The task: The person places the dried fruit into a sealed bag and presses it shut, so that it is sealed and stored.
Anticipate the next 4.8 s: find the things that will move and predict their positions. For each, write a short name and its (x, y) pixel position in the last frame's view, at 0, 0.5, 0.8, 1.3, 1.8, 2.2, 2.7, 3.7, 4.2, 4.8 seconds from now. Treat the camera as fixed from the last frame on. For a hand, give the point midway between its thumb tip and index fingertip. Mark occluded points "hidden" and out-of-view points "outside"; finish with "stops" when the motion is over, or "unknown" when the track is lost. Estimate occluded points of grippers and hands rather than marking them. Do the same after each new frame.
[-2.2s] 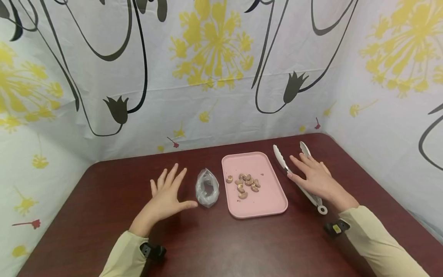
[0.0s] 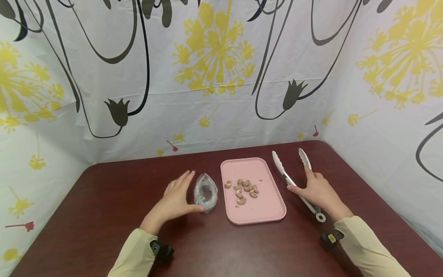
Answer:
white-tipped metal tongs: (298, 182) (298, 182) (298, 182) (299, 182) (301, 183) (302, 184) (306, 185) (307, 189) (308, 187) (311, 185)
right hand: (300, 175) (303, 177) (304, 177) (306, 183) (308, 183) (311, 183) (314, 183) (311, 191) (311, 193) (314, 189)

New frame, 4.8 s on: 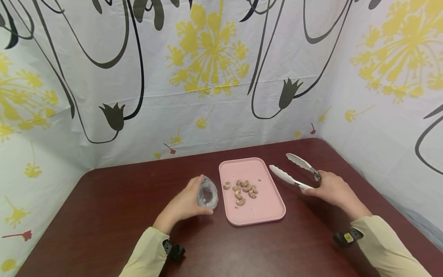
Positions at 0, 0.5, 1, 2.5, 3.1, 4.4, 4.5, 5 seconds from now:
white-tipped metal tongs: (309, 183) (308, 185) (306, 188) (298, 194) (298, 194) (291, 190) (289, 190) (273, 189)
cashew nut: (254, 189) (254, 189) (254, 189) (253, 188) (253, 187) (245, 181) (242, 181) (225, 182)
right hand: (313, 187) (309, 189) (304, 193) (295, 201) (296, 198) (289, 193) (286, 193) (272, 192)

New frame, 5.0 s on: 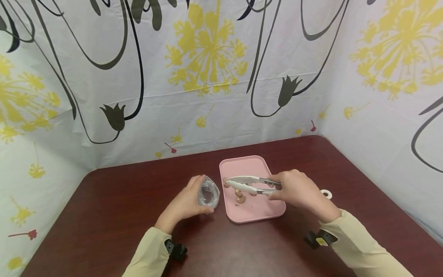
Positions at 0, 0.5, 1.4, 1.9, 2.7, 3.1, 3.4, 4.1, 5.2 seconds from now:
white-tipped metal tongs: (273, 186) (257, 189) (246, 188) (247, 189) (256, 187) (263, 186) (270, 187) (287, 189) (296, 195)
cashew nut: (226, 180) (212, 186) (205, 188) (207, 199) stops
right hand: (271, 189) (257, 195) (246, 198) (245, 196) (255, 193) (262, 191) (269, 191) (284, 194) (297, 204)

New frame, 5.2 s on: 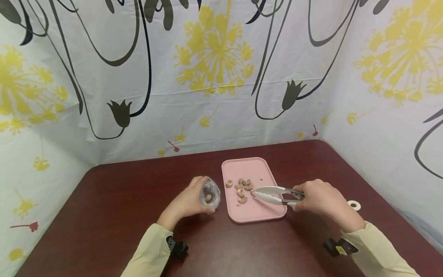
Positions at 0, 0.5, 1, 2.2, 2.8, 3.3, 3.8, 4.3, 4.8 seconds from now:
white-tipped metal tongs: (298, 197) (297, 197) (297, 196) (282, 190) (266, 186) (253, 187) (253, 188) (264, 188) (274, 190)
cashew nut: (253, 193) (252, 193) (252, 192) (236, 185) (220, 183) (210, 186) (213, 194) stops
right hand: (299, 206) (298, 206) (296, 202) (280, 194) (266, 194) (253, 195) (253, 196) (264, 194) (274, 195)

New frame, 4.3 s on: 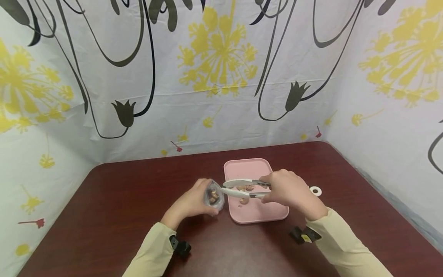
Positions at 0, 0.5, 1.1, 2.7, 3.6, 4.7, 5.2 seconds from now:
white-tipped metal tongs: (266, 189) (276, 191) (286, 194) (293, 200) (299, 201) (284, 195) (268, 191)
cashew nut: (244, 202) (244, 202) (244, 202) (248, 197) (250, 197) (235, 192) (222, 190)
right hand: (266, 196) (275, 197) (287, 201) (294, 208) (299, 209) (281, 198) (269, 197)

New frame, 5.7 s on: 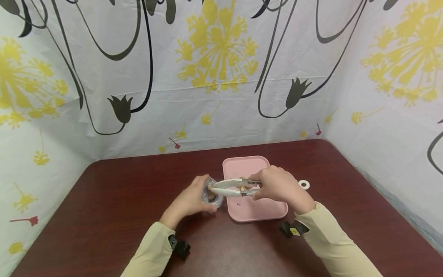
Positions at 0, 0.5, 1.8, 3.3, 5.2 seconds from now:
white-tipped metal tongs: (254, 187) (250, 186) (263, 185) (291, 194) (279, 191)
cashew nut: (243, 190) (243, 190) (243, 190) (243, 190) (233, 186)
right hand: (255, 194) (254, 194) (265, 192) (292, 201) (277, 195)

